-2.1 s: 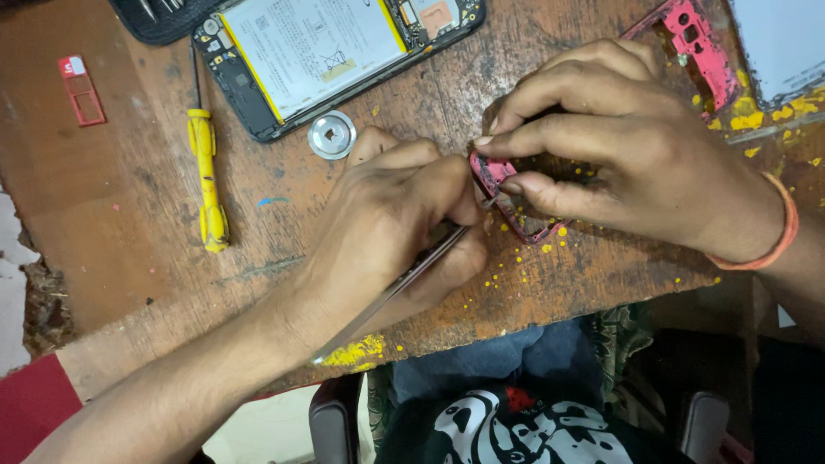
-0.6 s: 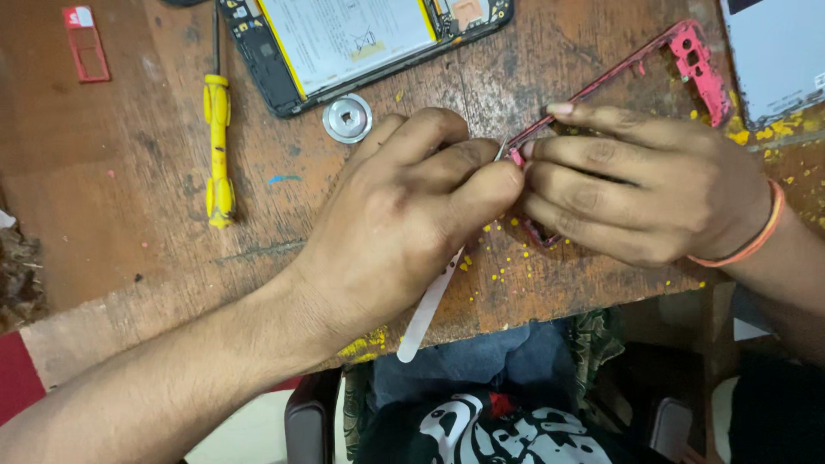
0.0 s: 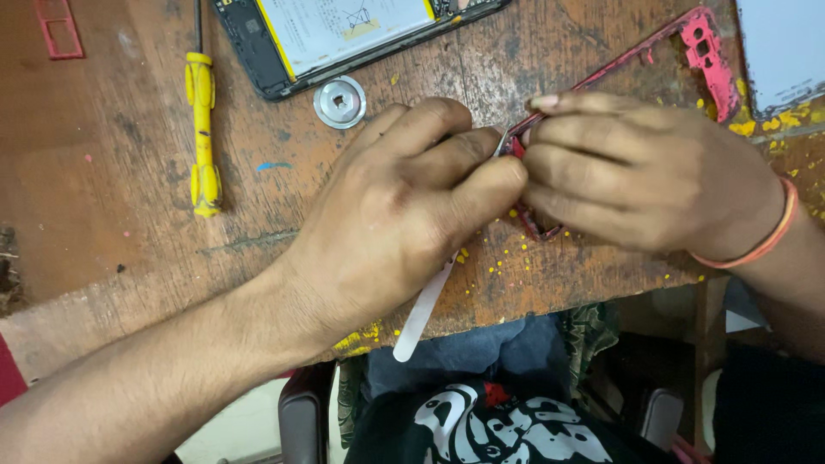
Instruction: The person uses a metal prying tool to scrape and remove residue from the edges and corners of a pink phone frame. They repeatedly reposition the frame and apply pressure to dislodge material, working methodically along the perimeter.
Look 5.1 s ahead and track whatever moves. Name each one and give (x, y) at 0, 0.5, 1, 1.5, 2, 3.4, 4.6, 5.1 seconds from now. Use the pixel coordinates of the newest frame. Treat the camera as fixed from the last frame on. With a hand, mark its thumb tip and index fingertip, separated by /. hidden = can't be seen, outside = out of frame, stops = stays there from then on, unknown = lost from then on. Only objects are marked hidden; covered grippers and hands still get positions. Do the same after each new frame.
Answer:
pink phone frame: (517, 144) (513, 153) (516, 170) (534, 207) (555, 213) (541, 207) (543, 211) (545, 213)
metal tweezers: (442, 273) (440, 269) (414, 239) (417, 275) (425, 245) (443, 283) stops
left hand: (486, 207)/(500, 172) (479, 212)/(500, 174) (474, 199)/(455, 193) (491, 244)/(483, 226) (532, 244)/(492, 234) (507, 247)/(493, 248) (517, 252)/(500, 248) (511, 255)/(498, 254)
right hand: (555, 199)/(530, 169) (523, 245)/(515, 170) (527, 266)/(539, 139) (536, 241)/(543, 155) (550, 245)/(570, 171) (544, 244)/(562, 180) (544, 241)/(565, 184) (544, 241)/(566, 186)

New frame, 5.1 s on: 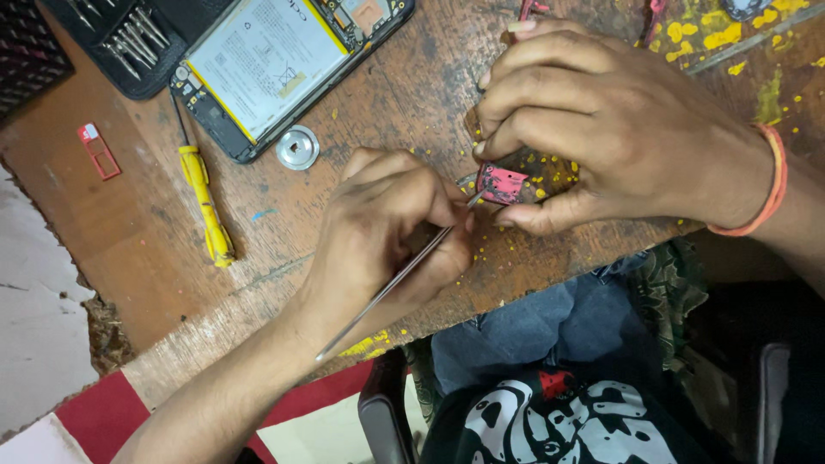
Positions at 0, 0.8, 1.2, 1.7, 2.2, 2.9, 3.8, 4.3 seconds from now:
metal tweezers: (402, 273) (407, 273) (422, 272) (419, 281) (417, 281) stops
left hand: (467, 233)/(439, 234) (470, 239)/(449, 232) (469, 229)/(452, 221) (477, 241)/(462, 230) (471, 239)/(451, 229) (466, 253)/(447, 241) (462, 243)/(445, 229) (464, 241)/(443, 227)

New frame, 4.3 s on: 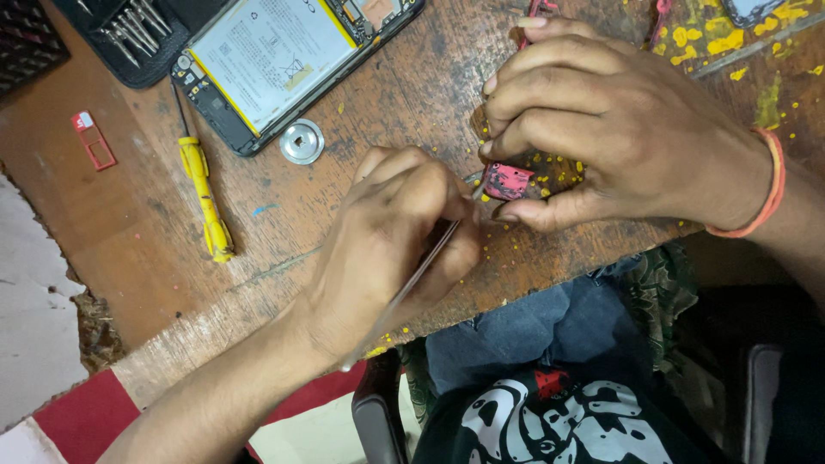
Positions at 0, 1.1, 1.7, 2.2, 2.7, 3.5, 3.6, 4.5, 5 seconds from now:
right hand: (519, 205)/(517, 150) (520, 209)/(517, 149) (525, 213)/(520, 150) (525, 213)/(520, 150) (527, 220)/(520, 146) stops

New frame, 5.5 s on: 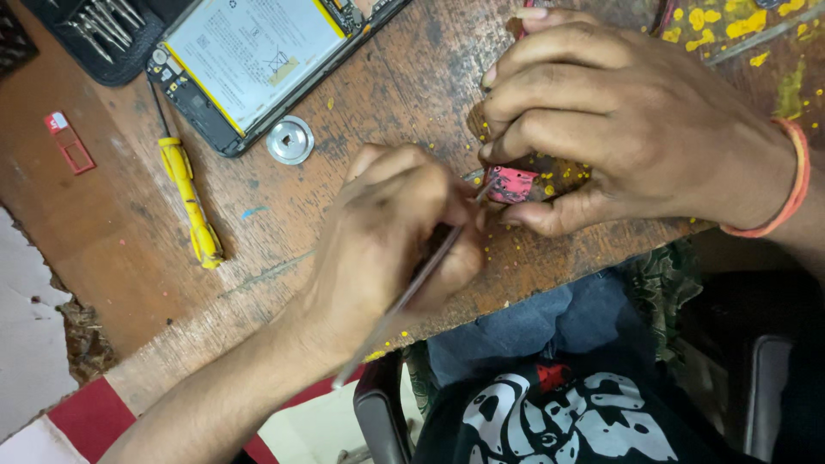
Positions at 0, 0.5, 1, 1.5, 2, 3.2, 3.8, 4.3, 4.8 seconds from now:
pink phone frame: (511, 184) (511, 184) (510, 185) (511, 181) (510, 181) (510, 184) (507, 185) (514, 162) (486, 139)
left hand: (472, 230)/(452, 222) (473, 239)/(462, 234) (475, 248)/(459, 237) (473, 240)/(458, 234) (466, 243)/(455, 233) (474, 243)/(457, 234) (485, 237)/(468, 238) (487, 225)/(457, 223) (474, 215)/(452, 218)
right hand: (529, 225)/(526, 147) (528, 223)/(521, 147) (529, 226)/(524, 150) (530, 225)/(524, 146) (526, 214)/(522, 147) (528, 226)/(523, 150) (521, 220)/(519, 146) (561, 253)/(502, 121) (551, 239)/(509, 106)

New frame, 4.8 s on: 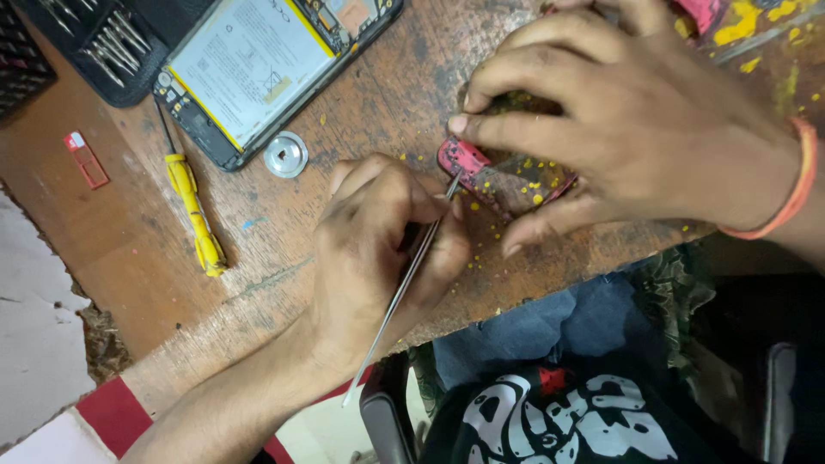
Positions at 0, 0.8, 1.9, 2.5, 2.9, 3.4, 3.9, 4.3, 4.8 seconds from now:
pink phone frame: (464, 157) (452, 159) (452, 168) (452, 161) (447, 150) (454, 167) (453, 160) (493, 150) (417, 98)
metal tweezers: (405, 284) (395, 280) (361, 273) (373, 223) (383, 254) (383, 193) (378, 104) (361, 274) (361, 274)
left hand: (453, 227)/(429, 230) (438, 236)/(407, 227) (408, 203)/(379, 207) (397, 166)/(375, 154) (387, 216)/(377, 190) (378, 212)/(374, 189) (431, 201)/(406, 151) (456, 196)/(432, 143) (396, 140)/(383, 101)
right hand: (530, 249)/(483, 126) (509, 249)/(478, 148) (502, 251)/(456, 149) (488, 236)/(456, 153) (496, 231)/(459, 166) (491, 235)/(461, 159) (487, 249)/(461, 115) (496, 220)/(493, 110) (419, 164)/(403, 7)

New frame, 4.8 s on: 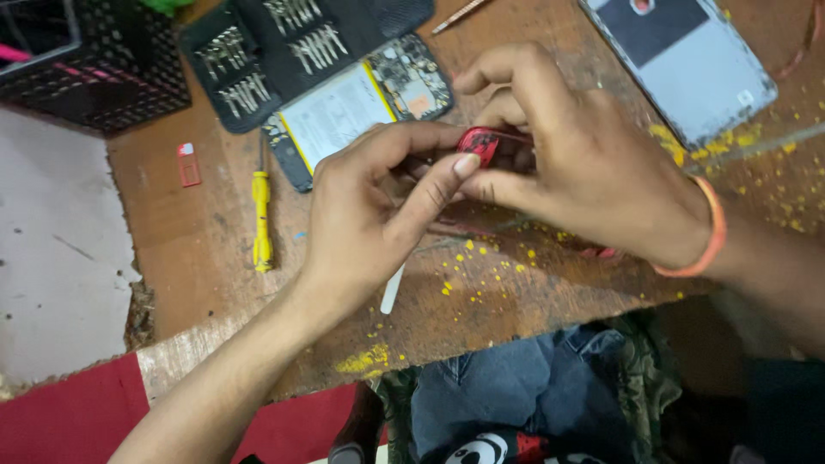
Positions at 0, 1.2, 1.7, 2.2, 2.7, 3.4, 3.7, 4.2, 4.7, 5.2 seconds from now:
pink phone frame: (482, 146) (451, 167) (454, 158) (453, 156) (452, 154) (441, 138) (435, 139) (435, 152) (437, 142) (482, 124)
left hand: (464, 169)/(456, 144) (423, 176)/(438, 137) (435, 170)/(440, 135) (436, 168)/(434, 136) (435, 172)/(434, 140) (412, 153)/(403, 121) (410, 167)/(397, 132) (407, 163)/(391, 145) (406, 157)/(385, 149) (370, 146)/(354, 137)
right hand: (470, 193)/(487, 89) (482, 173)/(473, 184) (486, 162)/(473, 184) (488, 163)/(489, 189) (489, 160)/(487, 187) (481, 143)/(474, 162) (482, 159)/(461, 178) (486, 165)/(473, 186) (498, 142)/(482, 167) (535, 115)/(515, 146)

